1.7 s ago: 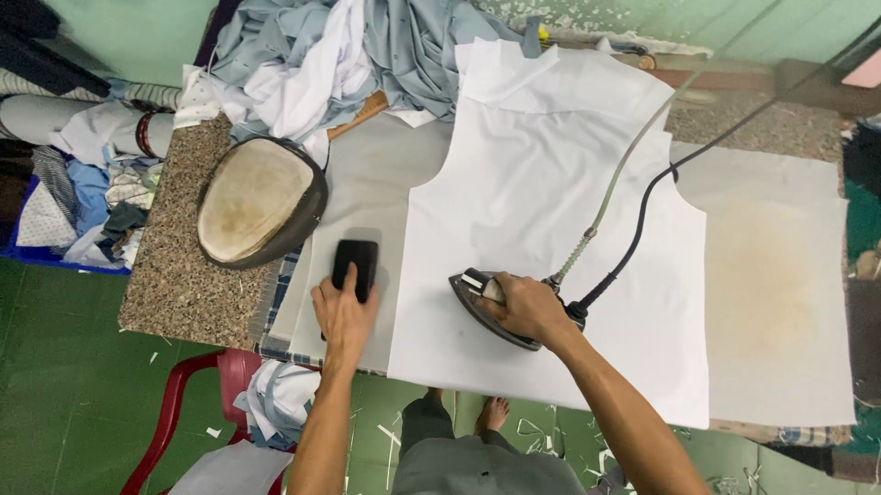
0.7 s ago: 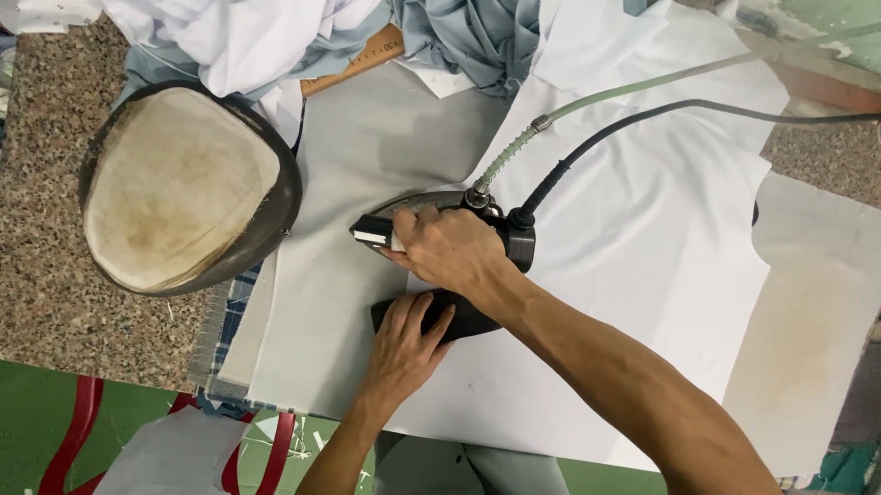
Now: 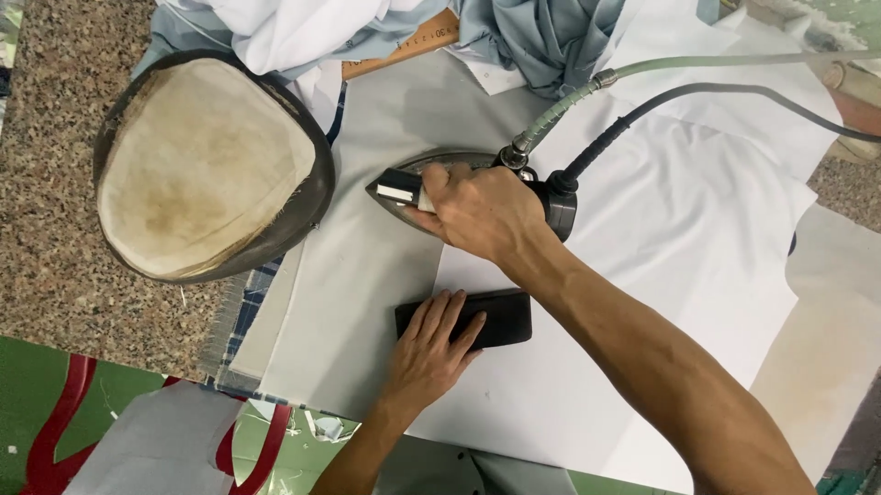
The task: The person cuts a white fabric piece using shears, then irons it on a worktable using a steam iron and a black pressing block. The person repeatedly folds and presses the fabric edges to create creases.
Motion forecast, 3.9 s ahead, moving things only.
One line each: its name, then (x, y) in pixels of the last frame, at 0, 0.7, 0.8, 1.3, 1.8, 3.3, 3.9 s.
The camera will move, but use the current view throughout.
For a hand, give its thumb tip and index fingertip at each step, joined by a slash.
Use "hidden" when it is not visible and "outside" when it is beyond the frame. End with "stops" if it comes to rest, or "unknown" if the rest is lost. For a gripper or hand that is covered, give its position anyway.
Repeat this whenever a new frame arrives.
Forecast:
steam iron: (471, 197) (461, 177) (468, 179) (588, 336) (725, 416) (724, 454) outside
black pressing block: (464, 322) (455, 328) (448, 347) (481, 351) (574, 323) (592, 398) (569, 442)
left hand: (481, 347)/(482, 312) (468, 348)/(486, 325) (461, 365)/(476, 341) (479, 361)/(493, 331) (560, 328)/(573, 298) (580, 394)/(584, 365) (561, 437)/(558, 406)
right hand: (404, 208)/(452, 188) (394, 165)/(443, 146) (406, 158)/(455, 146) (587, 310)/(610, 325) (761, 399)/(764, 416) (760, 438)/(760, 446) outside

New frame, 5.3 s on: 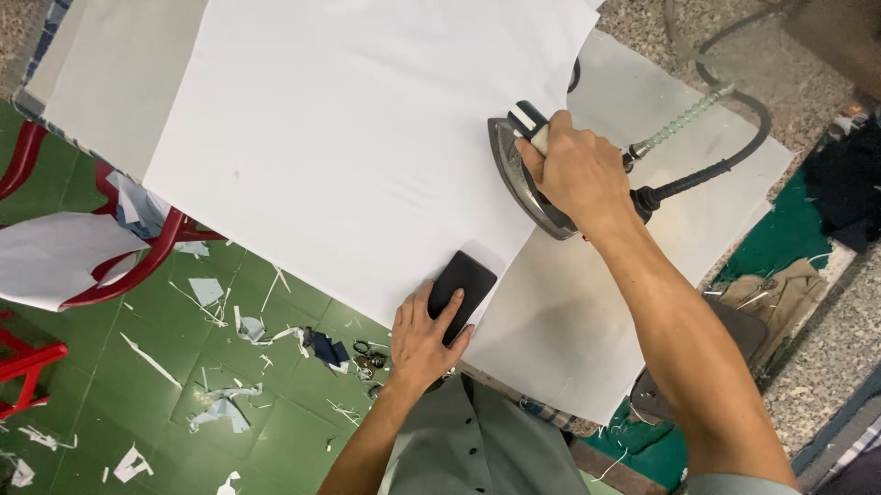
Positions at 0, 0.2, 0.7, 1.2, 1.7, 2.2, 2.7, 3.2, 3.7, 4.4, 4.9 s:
steam iron: (555, 176) (585, 189) (632, 274) (626, 287) (626, 287) (626, 287) (626, 287) (626, 287) (618, 283) (233, 206) (200, 13)
black pressing block: (453, 298) (459, 293) (528, 228) (253, 77) (87, 28) (82, 19) (82, 19) (82, 19) (82, 19) (82, 19) (86, 86)
white fabric shirt piece: (385, 110) (385, 110) (385, 110) (385, 110) (385, 110) (361, 109) (347, 131) (351, 112) stops
left hand: (470, 323)/(462, 290) (469, 318)/(469, 285) (544, 256)/(540, 215) (239, 112)/(240, 68) (136, 73)/(112, 30) (195, 177)/(178, 129) (243, 188)/(235, 139) (361, 238)/(356, 188) (408, 352)/(437, 310) (94, 48)/(67, 4) (106, 119)/(77, 53)
right hand: (524, 145)/(555, 151) (560, 151)/(593, 162) (655, 234)/(698, 245) (545, 286)/(594, 281) (412, 256)/(447, 236) (364, 281)/(398, 257) (372, 263)/(400, 232) (609, 324)/(659, 312) (628, 260)/(649, 253) (181, 228)/(209, 192) (153, 33)/(186, 8)

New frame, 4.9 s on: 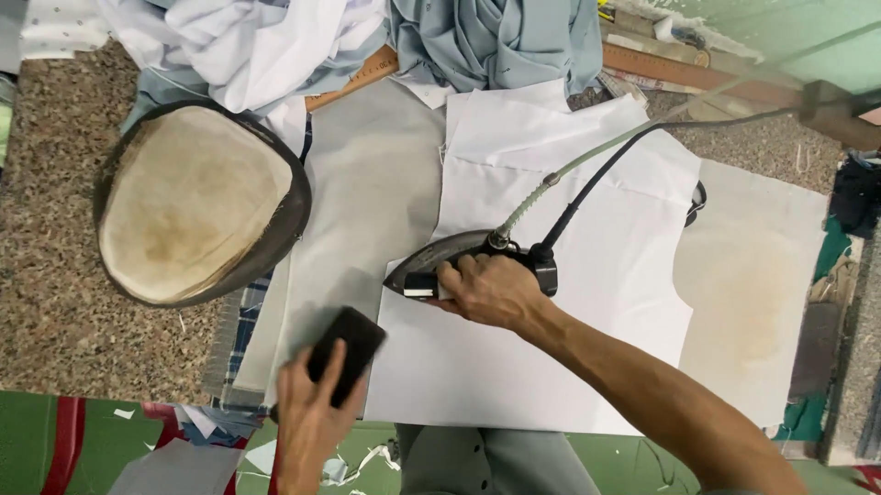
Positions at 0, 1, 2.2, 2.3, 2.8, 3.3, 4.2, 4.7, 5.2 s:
steam iron: (472, 271) (503, 270) (778, 341) (789, 345) (664, 327) (652, 337) (667, 344) (713, 365) (719, 371)
black pressing block: (335, 363) (396, 356) (648, 329) (607, 302) (464, 302) stops
left hand: (364, 384)/(342, 342) (427, 374)/(426, 343) (668, 353)/(679, 326) (631, 326)/(639, 301) (649, 402)/(654, 394) (713, 388)/(707, 385) (697, 349)/(673, 343) (693, 400)/(658, 400) (688, 406)/(659, 408)
right hand: (429, 301)/(452, 269) (460, 241)/(492, 243) (781, 314)/(783, 307) (788, 321)/(784, 308) (636, 337)/(622, 305) (614, 338)/(626, 317) (628, 352)/(632, 326) (677, 361)/(681, 340) (685, 365)/(691, 337)

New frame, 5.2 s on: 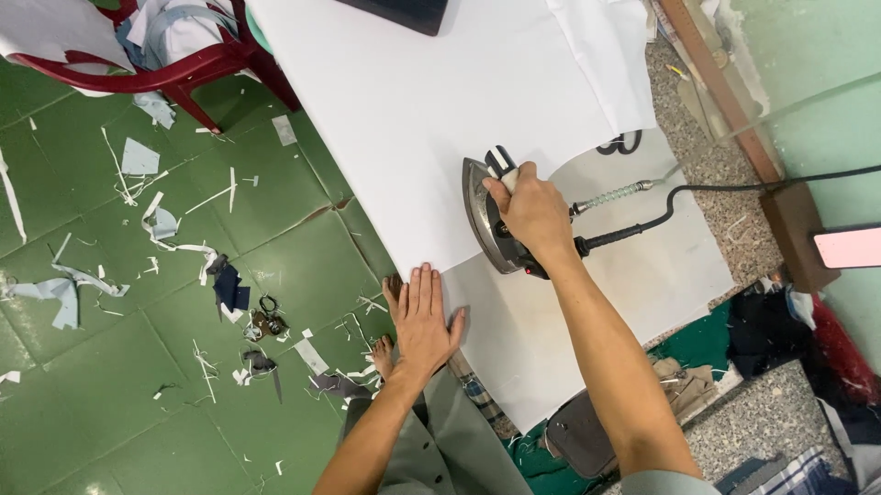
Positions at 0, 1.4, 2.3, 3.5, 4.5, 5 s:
steam iron: (512, 216) (555, 235) (570, 324) (554, 318) stops
black pressing block: (394, 10) outside (513, 184) outside stops
white fabric shirt piece: (461, 96) (461, 96) (461, 96) (454, 81) (443, 100) (426, 96)
left hand: (461, 308)/(437, 271) (393, 31)/outside (492, 200)/(521, 180) outside (342, 40)/(360, 1) (349, 38)/outside
right hand: (491, 182)/(520, 188) (563, 194)/(570, 222) (542, 314)/(590, 336) (421, 163)/(460, 162) (414, 198)/(449, 195) (408, 190)/(450, 180)

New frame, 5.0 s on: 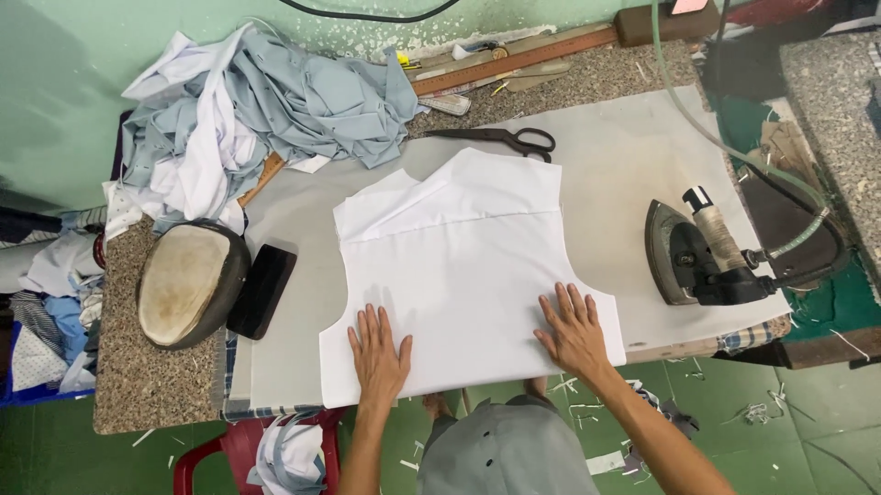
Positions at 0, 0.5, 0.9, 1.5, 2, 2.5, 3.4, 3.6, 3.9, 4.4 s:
steam iron: (699, 253) (699, 253) (699, 253) (701, 251) (589, 322) (378, 350) (339, 321) (345, 321) (353, 323) (371, 323)
black pressing block: (262, 292) (262, 292) (262, 292) (262, 292) (262, 292) (262, 292) (275, 293) (254, 337) (344, 444) (405, 391)
left hand: (407, 337)/(380, 308) (423, 352)/(397, 321) (431, 352)/(401, 323) (687, 376)/(675, 329) (395, 348)/(371, 328) (306, 366)/(277, 353) (289, 304)/(280, 281) (268, 351)/(247, 328) (368, 463)/(332, 443) (404, 409)/(418, 376)
right hand: (536, 333)/(541, 296) (536, 337)/(539, 304) (668, 300)/(689, 274) (687, 234)/(700, 217) (572, 331)/(575, 300) (360, 381)/(356, 351) (318, 357)/(330, 333) (320, 358)/(325, 331) (322, 362)/(332, 337) (339, 357)/(349, 326)

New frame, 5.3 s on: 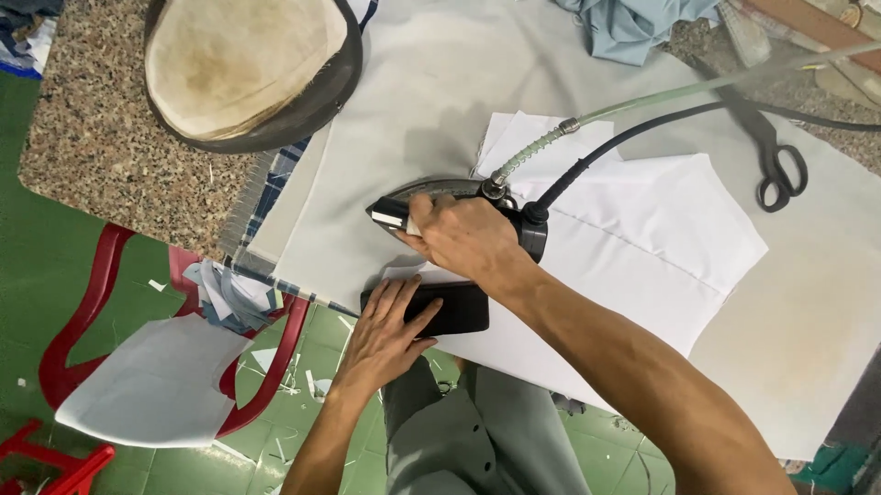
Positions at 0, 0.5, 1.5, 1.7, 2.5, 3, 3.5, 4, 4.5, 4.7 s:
steam iron: (460, 220) (450, 213) (665, 370) (714, 397) (730, 393) (724, 397) (734, 391) (803, 397) (861, 402) (858, 401)
black pressing block: (427, 309) (420, 309) (476, 239) (473, 231) (484, 232) (484, 232) (489, 236) (668, 341) (625, 321) (517, 249)
left hand: (434, 336)/(444, 300) (436, 332)/(439, 298) (483, 266)/(496, 233) (480, 258)/(490, 231) (491, 256)/(494, 228) (489, 255)/(489, 227) (493, 266)/(503, 227) (659, 376)/(674, 338) (591, 332)/(618, 315) (477, 278)/(486, 244)
right hand: (406, 236)/(433, 209) (400, 224)/(428, 201) (656, 337)/(671, 350) (720, 364)/(726, 388) (749, 356)/(753, 373) (744, 355)/(750, 367) (742, 356)/(747, 366) (807, 366)/(818, 368) (835, 418)/outside (743, 398)/(806, 404)

